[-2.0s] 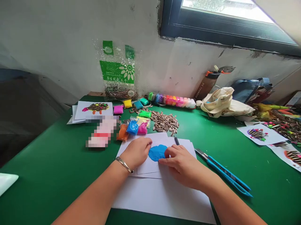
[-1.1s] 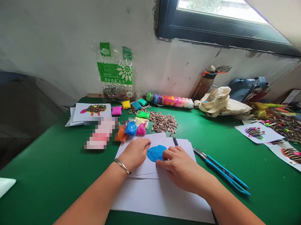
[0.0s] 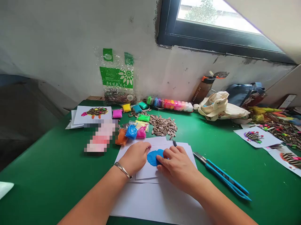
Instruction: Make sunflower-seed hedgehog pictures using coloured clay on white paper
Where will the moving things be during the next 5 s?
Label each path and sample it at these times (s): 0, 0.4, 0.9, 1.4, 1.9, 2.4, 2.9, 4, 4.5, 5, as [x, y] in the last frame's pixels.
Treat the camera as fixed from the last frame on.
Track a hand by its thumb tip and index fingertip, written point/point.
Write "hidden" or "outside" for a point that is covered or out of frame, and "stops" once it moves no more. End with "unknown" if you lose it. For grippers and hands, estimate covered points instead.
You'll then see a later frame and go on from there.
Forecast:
right hand: [160, 164]/[160, 163] [160, 164]/[159, 160] [160, 161]/[158, 158] [162, 159]/[159, 155] [160, 160]/[158, 157] [156, 162]/[155, 156] [155, 162]/[156, 154] [156, 161]/[157, 155] [156, 161]/[157, 153] [159, 161]/[160, 155]

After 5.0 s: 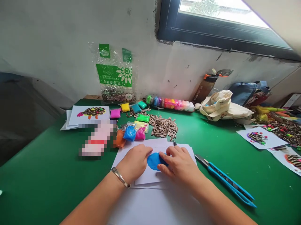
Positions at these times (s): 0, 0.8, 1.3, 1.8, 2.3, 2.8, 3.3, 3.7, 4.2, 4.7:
left hand: [149, 152]/[154, 154] [149, 152]/[154, 154] [149, 153]/[154, 154] [149, 153]/[154, 154] [149, 153]/[154, 153] [150, 154]/[155, 157] [148, 158]/[160, 155] stops
right hand: [159, 165]/[160, 158] [159, 167]/[158, 161] [157, 167]/[156, 159] [160, 163]/[158, 156] [159, 163]/[157, 154] [171, 156]/[164, 151] [176, 158]/[161, 152] [177, 157]/[162, 153] [182, 161]/[169, 161] [185, 165]/[172, 165]

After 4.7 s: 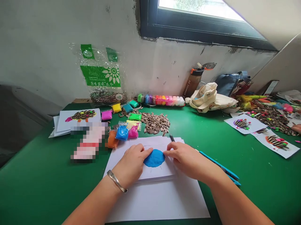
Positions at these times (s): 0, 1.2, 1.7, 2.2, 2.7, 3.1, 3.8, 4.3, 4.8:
left hand: [141, 158]/[154, 149] [140, 159]/[154, 150] [141, 158]/[154, 149] [141, 159]/[154, 150] [141, 159]/[154, 150] [140, 159]/[154, 150] [140, 159]/[154, 150] [140, 157]/[152, 150] [142, 149]/[147, 151]
right hand: [176, 157]/[165, 159] [179, 166]/[164, 158] [178, 169]/[161, 162] [177, 169]/[161, 165] [176, 165]/[162, 160] [173, 161]/[162, 155] [174, 160]/[162, 154] [165, 163]/[152, 157] [158, 162]/[147, 157]

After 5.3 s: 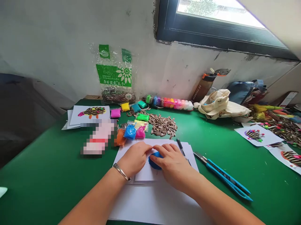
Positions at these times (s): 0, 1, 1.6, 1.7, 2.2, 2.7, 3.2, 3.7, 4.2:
left hand: [149, 150]/[153, 154] [149, 149]/[154, 151] [145, 167]/[161, 160] [145, 167]/[161, 160] [143, 168]/[159, 161] [141, 168]/[159, 159] [142, 165]/[157, 157] [141, 165]/[155, 159] [144, 160]/[153, 154]
right hand: [159, 163]/[150, 158] [173, 159]/[161, 154] [175, 164]/[163, 162] [174, 168]/[161, 165] [173, 174]/[160, 170] [178, 161]/[165, 156] [174, 158]/[161, 147] [168, 157]/[158, 151] [172, 153]/[161, 146]

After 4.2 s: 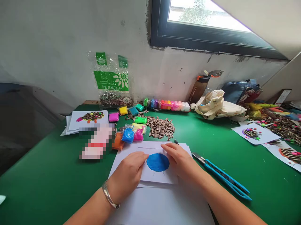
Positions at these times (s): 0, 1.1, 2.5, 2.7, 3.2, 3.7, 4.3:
left hand: [141, 163]/[151, 157] [150, 176]/[153, 156] [150, 175]/[152, 156] [150, 176]/[152, 156] [149, 175]/[152, 157] [148, 175]/[152, 157] [150, 177]/[151, 158]
right hand: [170, 155]/[159, 148] [165, 168]/[158, 151] [177, 173]/[164, 167] [177, 173]/[164, 170] [164, 166]/[157, 166] [161, 151]/[156, 155] [141, 126]/[137, 126]

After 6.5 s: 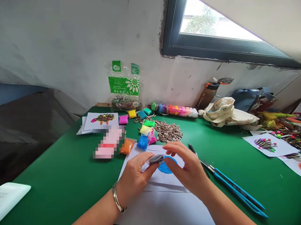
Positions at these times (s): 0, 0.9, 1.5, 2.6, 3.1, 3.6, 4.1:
dark brown clay packet: [156, 160] [154, 165] [155, 165] [157, 168] [153, 166] stops
left hand: [158, 164]/[160, 158] [158, 166]/[159, 169] [158, 166]/[160, 165] [158, 170]/[160, 171] [157, 165]/[158, 166] [156, 164]/[158, 167] [156, 162]/[158, 161]
right hand: [167, 158]/[162, 150] [164, 165]/[161, 170] [164, 162]/[159, 165] [161, 169]/[156, 170] [162, 167]/[157, 169] [162, 164]/[159, 166] [165, 155]/[162, 152]

